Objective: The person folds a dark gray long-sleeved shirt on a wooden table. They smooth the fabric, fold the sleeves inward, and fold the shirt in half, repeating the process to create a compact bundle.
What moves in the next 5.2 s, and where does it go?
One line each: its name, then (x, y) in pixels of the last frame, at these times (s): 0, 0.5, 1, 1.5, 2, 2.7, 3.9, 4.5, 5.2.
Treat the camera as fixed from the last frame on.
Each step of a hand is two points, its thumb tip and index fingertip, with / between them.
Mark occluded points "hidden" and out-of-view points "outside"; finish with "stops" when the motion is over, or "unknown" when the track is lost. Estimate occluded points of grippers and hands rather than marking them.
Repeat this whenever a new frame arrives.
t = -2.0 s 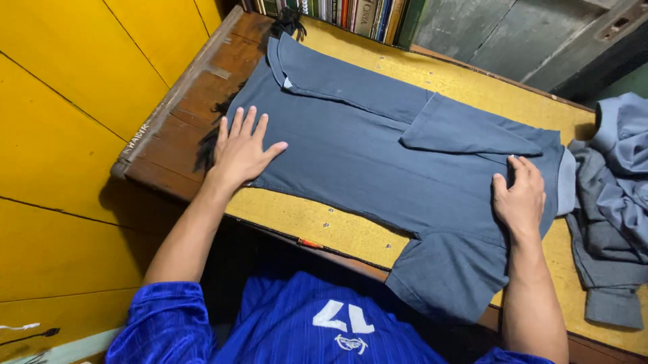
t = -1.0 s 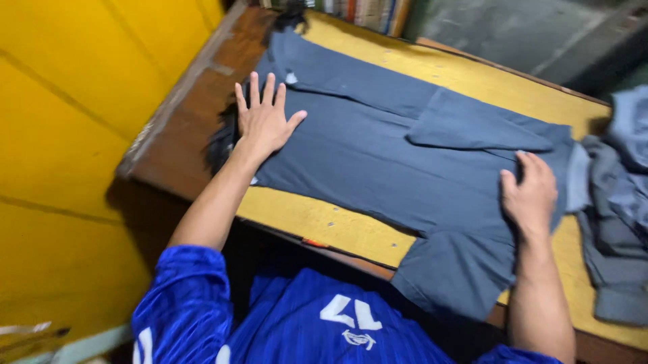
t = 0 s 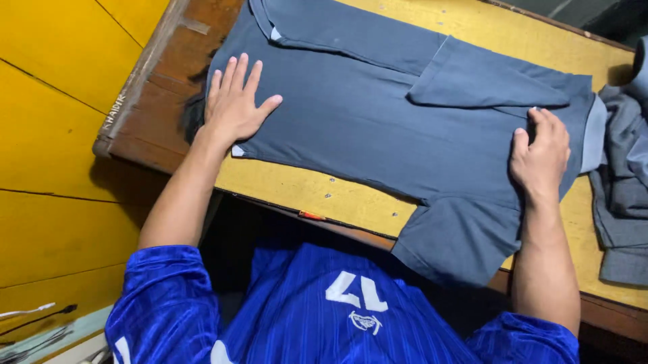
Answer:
left hand: (277, 99)/(257, 66) (477, 165)/(489, 132) (353, 142)/(349, 103) (336, 126)/(332, 96) (495, 171)/(506, 136) (284, 107)/(263, 70) (260, 116)/(246, 81) (470, 164)/(488, 137) (271, 108)/(253, 79)
right hand: (516, 134)/(529, 113) (549, 125)/(552, 109) (510, 135)/(526, 117) (506, 131)/(524, 112) (530, 128)/(540, 107) (509, 130)/(537, 104) (529, 134)/(536, 110) (527, 128)/(537, 103) (516, 132)/(533, 107)

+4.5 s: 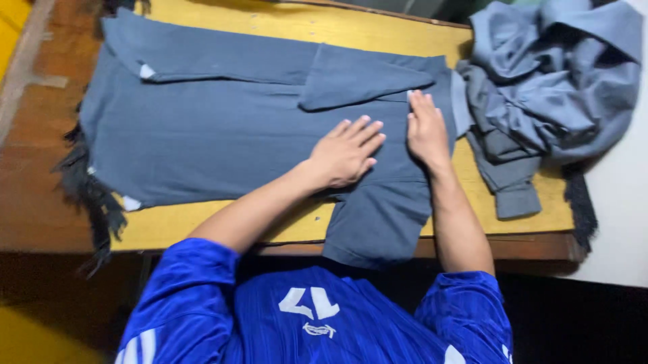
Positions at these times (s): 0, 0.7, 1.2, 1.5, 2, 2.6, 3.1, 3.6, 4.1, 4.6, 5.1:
left hand: (372, 161)/(379, 133) (173, 159)/(147, 136) (390, 152)/(403, 133) (342, 165)/(338, 133) (199, 137)/(171, 108) (388, 158)/(383, 124) (181, 134)/(149, 109) (355, 125)/(350, 84) (186, 140)/(160, 113) (347, 148)/(345, 105) (361, 167)/(363, 133)
right hand: (410, 118)/(411, 95) (406, 123)/(411, 99) (419, 117)/(414, 97) (409, 122)/(411, 102) (409, 124)/(412, 103) (420, 122)/(416, 102) (418, 125)/(416, 105) (421, 126)/(422, 103) (409, 126)/(412, 103) (421, 122)/(425, 100) (428, 111)/(426, 91)

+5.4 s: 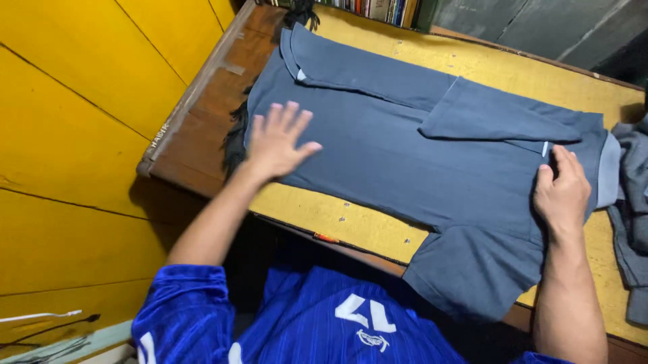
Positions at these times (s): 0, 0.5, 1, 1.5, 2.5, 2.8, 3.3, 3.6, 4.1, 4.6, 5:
left hand: (318, 144)/(307, 112) (464, 177)/(475, 148) (466, 198)/(480, 167) (289, 125)/(279, 96) (312, 139)/(303, 109) (339, 144)/(330, 109) (481, 205)/(497, 175) (351, 153)/(348, 118) (367, 130)/(371, 99) (370, 130)/(367, 99) (376, 130)/(372, 99)
right hand: (547, 168)/(557, 149) (562, 161)/(570, 141) (551, 160)/(561, 141) (544, 163)/(554, 145) (541, 164)/(552, 148) (537, 161)/(549, 148) (541, 163)/(557, 147) (542, 167)/(559, 151) (428, 178)/(444, 136) (440, 189)/(451, 157) (477, 182)/(502, 153)

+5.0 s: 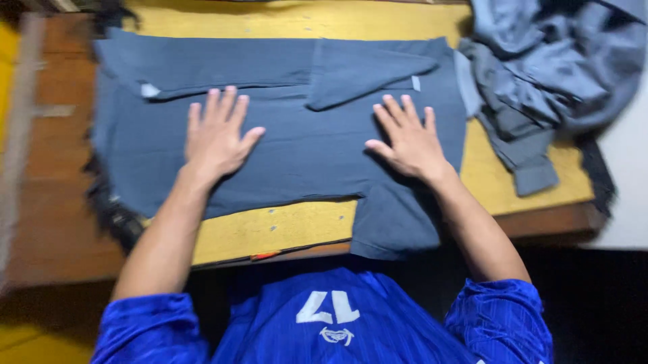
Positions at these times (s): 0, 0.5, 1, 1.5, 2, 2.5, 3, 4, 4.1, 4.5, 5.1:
left hand: (259, 132)/(242, 101) (244, 136)/(228, 105) (226, 80)/(226, 55) (163, 49)/(160, 39) (122, 28)/(123, 25) outside (239, 111)/(225, 72) (333, 131)/(326, 101) (336, 135)/(324, 102) (381, 121)/(385, 92) (262, 147)/(244, 113)
right hand: (368, 143)/(378, 109) (346, 163)/(347, 127) (415, 78)/(415, 58) (411, 41)/(420, 34) (419, 31)/(416, 26) outside (309, 95)/(311, 55) (348, 120)/(357, 86) (369, 119)/(381, 89) (417, 100)/(418, 78) (422, 110)/(419, 89)

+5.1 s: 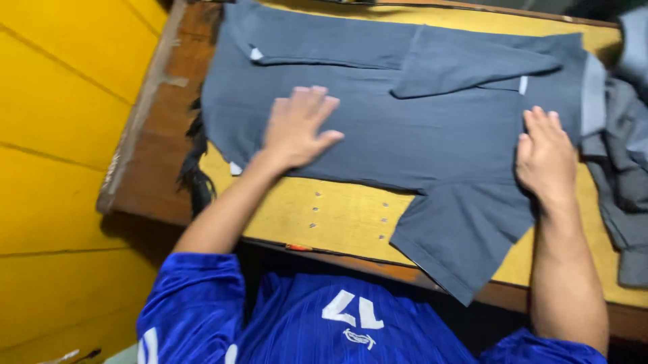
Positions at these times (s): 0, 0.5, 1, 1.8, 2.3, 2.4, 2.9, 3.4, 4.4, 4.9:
left hand: (342, 132)/(334, 99) (424, 139)/(433, 108) (407, 143)/(403, 110) (483, 144)/(490, 110) (301, 99)/(279, 69) (262, 101)/(238, 75) (480, 146)/(496, 121) (309, 129)/(298, 98) (368, 130)/(361, 94) (376, 124)/(379, 91)
right hand: (526, 138)/(529, 114) (530, 135)/(531, 111) (522, 138)/(523, 117) (533, 134)/(534, 110) (525, 136)/(524, 115) (519, 136)/(519, 115) (526, 126)/(527, 102) (512, 131)/(521, 110) (522, 132)/(527, 110) (528, 132)/(532, 111)

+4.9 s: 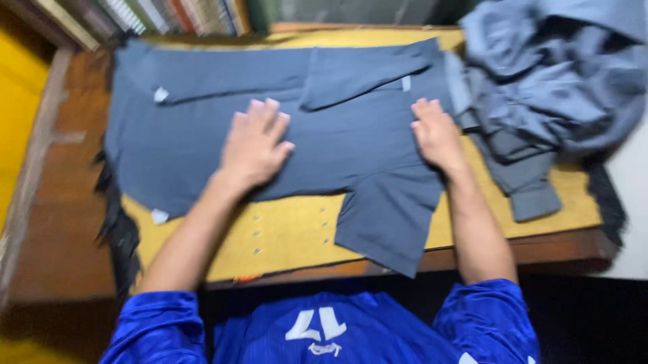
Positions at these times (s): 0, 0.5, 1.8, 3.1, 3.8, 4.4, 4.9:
left hand: (289, 146)/(284, 117) (357, 152)/(356, 124) (175, 155)/(168, 132) (188, 155)/(172, 131) (177, 159)/(163, 133) (186, 160)/(171, 134) (185, 162)/(169, 137)
right hand: (415, 124)/(413, 108) (416, 127)/(413, 109) (389, 143)/(400, 117) (390, 132)/(403, 106) (283, 163)/(274, 134) (317, 152)/(318, 119) (292, 171)/(286, 137)

